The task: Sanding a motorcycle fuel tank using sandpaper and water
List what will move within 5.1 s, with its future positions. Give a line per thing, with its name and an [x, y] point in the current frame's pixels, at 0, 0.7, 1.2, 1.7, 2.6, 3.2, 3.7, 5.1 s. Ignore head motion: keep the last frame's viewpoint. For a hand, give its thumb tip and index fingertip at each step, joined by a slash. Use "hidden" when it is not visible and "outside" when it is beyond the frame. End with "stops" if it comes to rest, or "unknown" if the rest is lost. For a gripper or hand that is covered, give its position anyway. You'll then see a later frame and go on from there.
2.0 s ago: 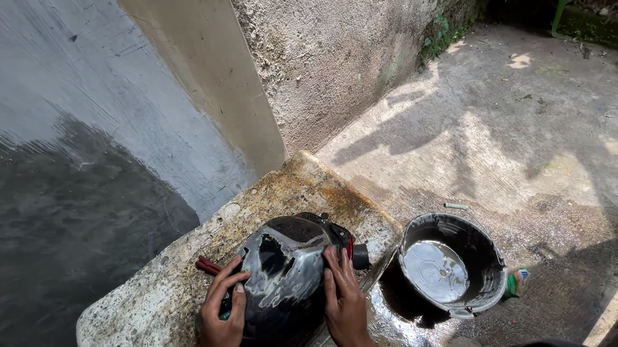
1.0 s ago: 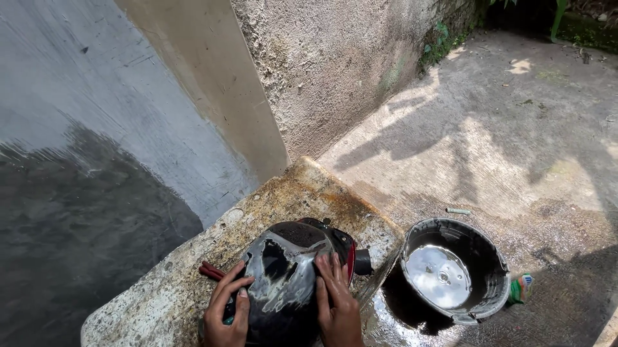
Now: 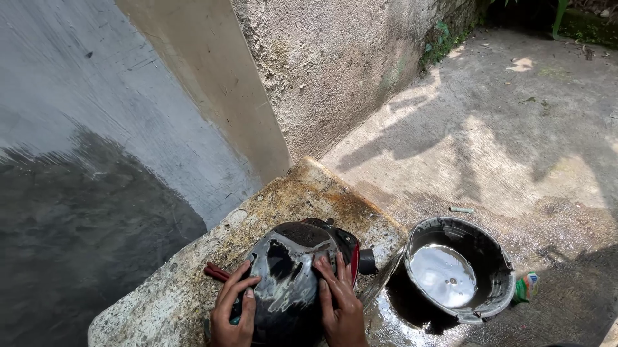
small piece of sandpaper: [323, 261] [342, 257] [342, 257] [331, 259] [340, 249] [322, 273] [323, 266] [325, 250]
right hand: [321, 284]/[317, 265] [339, 274]/[338, 255] [336, 278]/[335, 259] [328, 281]/[325, 261] [336, 267]/[336, 248] [319, 292]/[315, 271] [320, 286]/[318, 263] [322, 275]/[320, 255]

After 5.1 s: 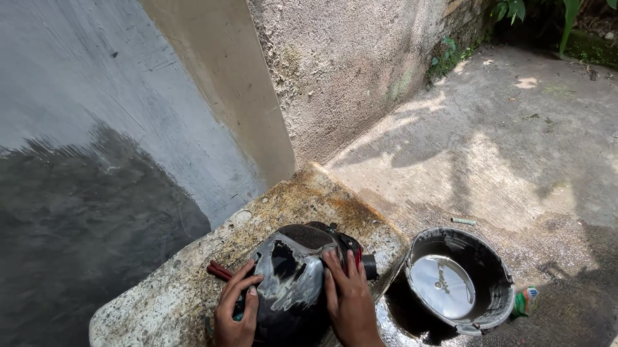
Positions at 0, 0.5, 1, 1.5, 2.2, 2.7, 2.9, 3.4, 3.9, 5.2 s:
small piece of sandpaper: [329, 255] [328, 251] [330, 252] [327, 254] [331, 269] [337, 256] [335, 271] [336, 276] stops
right hand: [326, 280]/[324, 260] [325, 274]/[323, 252] [325, 274]/[324, 253] [324, 279]/[324, 255] [328, 289]/[325, 268] [333, 280]/[331, 258] [331, 292]/[331, 268] [333, 296]/[331, 277] stops

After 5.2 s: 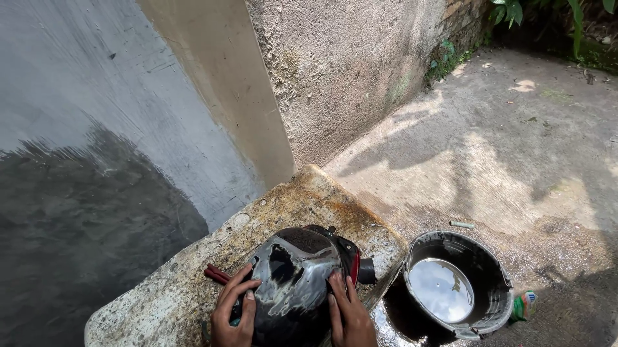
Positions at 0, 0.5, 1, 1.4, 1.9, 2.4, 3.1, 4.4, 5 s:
small piece of sandpaper: [335, 279] [335, 281] [335, 278] [334, 283] [334, 282] [335, 280] [337, 250] [338, 261] [337, 246]
right hand: [330, 298]/[330, 278] [330, 300]/[329, 280] [331, 298]/[330, 277] [330, 303]/[328, 282] [330, 301]/[327, 282] [331, 300]/[330, 282] [333, 274]/[332, 252] [334, 283]/[331, 265] [334, 265]/[332, 246]

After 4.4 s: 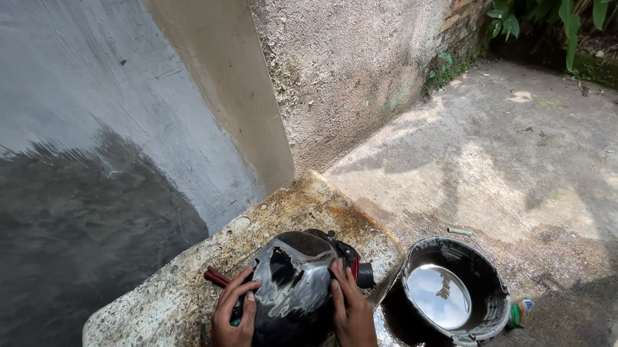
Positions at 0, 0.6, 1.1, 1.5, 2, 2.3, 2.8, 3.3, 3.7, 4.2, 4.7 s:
small piece of sandpaper: [337, 266] [336, 251] [338, 253] [338, 266] [340, 268] [339, 286] [342, 281] [341, 286] [343, 266] stops
right hand: [332, 288]/[330, 270] [333, 269]/[331, 250] [334, 272]/[331, 253] [334, 288]/[331, 270] [336, 288]/[333, 272] [333, 304]/[332, 284] [335, 300]/[336, 279] [335, 305]/[337, 284] [338, 288]/[338, 268] [337, 295]/[338, 273] [335, 294]/[338, 271]

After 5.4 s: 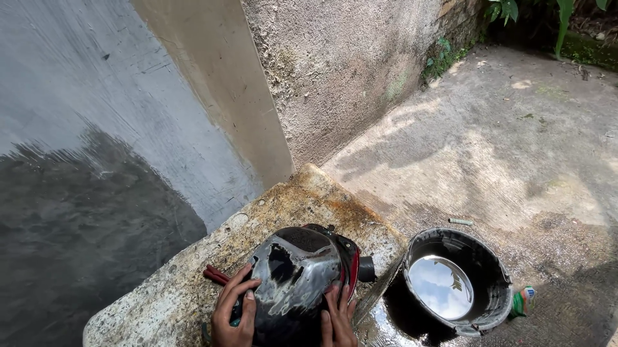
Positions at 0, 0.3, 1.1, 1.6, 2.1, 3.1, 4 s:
small piece of sandpaper: [332, 291] [341, 275] [343, 265] [343, 262] [344, 260] [341, 258] [340, 266]
right hand: [324, 313]/[327, 290] [330, 298]/[337, 275] [336, 288]/[338, 268] [337, 283]/[340, 261] [337, 281]/[342, 260] [335, 277]/[339, 255] [333, 289]/[334, 270]

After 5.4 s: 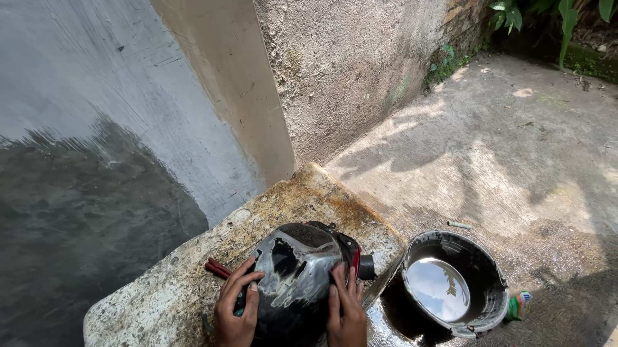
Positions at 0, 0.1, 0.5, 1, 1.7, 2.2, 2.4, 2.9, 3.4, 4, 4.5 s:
small piece of sandpaper: [338, 272] [344, 261] [340, 273] [340, 271] [345, 263] [346, 260] [331, 292] stops
right hand: [331, 294]/[331, 276] [338, 281]/[340, 261] [332, 298]/[334, 277] [333, 295]/[335, 275] [338, 282]/[342, 261] [339, 280]/[343, 258] [320, 315]/[325, 292] [323, 312]/[328, 292] stops

